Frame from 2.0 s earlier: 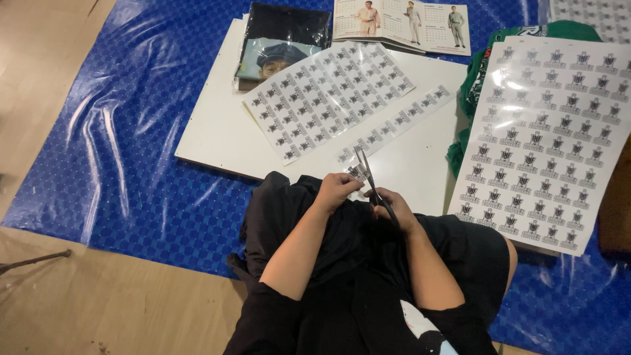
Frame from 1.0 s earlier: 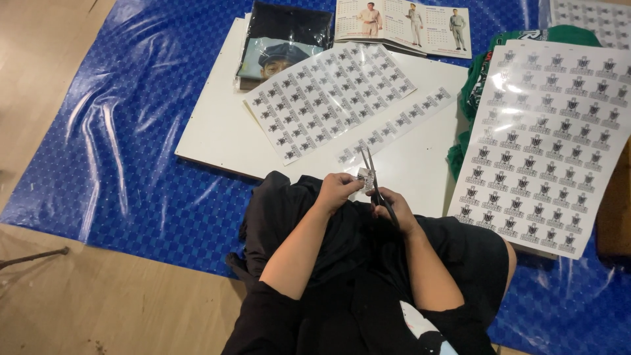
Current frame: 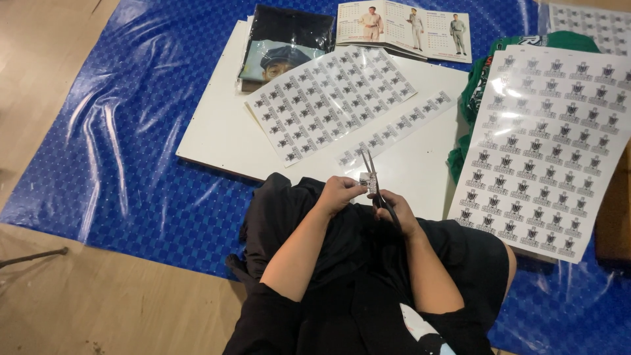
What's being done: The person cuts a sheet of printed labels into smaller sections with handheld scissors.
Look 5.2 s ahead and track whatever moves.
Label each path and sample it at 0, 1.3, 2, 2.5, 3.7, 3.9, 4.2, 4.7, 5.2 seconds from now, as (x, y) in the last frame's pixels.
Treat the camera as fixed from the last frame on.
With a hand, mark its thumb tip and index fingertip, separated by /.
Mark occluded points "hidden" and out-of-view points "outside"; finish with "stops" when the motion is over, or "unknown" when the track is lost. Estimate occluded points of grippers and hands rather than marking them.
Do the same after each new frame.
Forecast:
small printed label piece: (368, 182) (362, 179) (362, 178) (362, 178) (359, 175) stops
left hand: (365, 190)/(360, 193) (360, 184)/(356, 187) (359, 180)/(355, 186) (358, 180)/(355, 184) (353, 175)/(353, 180) (358, 173)/(357, 177) (365, 184)/(360, 190) stops

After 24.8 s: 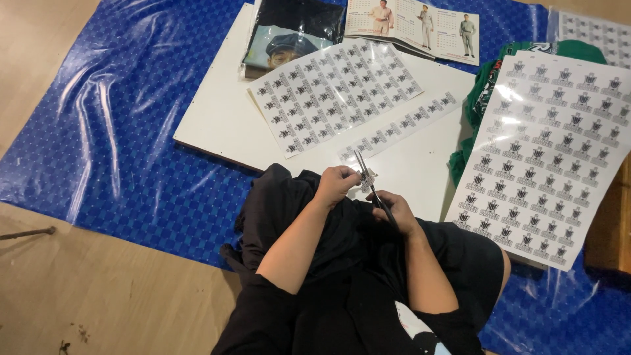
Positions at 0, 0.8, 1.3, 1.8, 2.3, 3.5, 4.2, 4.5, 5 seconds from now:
black-handled scissors: (373, 187) (372, 187) (370, 189) (369, 189) (368, 190) (364, 187) (361, 190) stops
small printed label piece: (367, 179) (366, 180) (364, 181) (363, 181) (361, 182) (353, 174) stops
left hand: (359, 177)/(358, 181) (357, 177)/(359, 180) (357, 178)/(360, 179) (355, 180)/(356, 181) (354, 178)/(354, 180) (346, 171)/(347, 173) stops
right hand: (372, 214)/(370, 201) (372, 214)/(370, 201) (370, 217)/(366, 202) (368, 216)/(366, 199) (368, 216)/(365, 200) (371, 216)/(367, 203) (365, 212)/(357, 206) stops

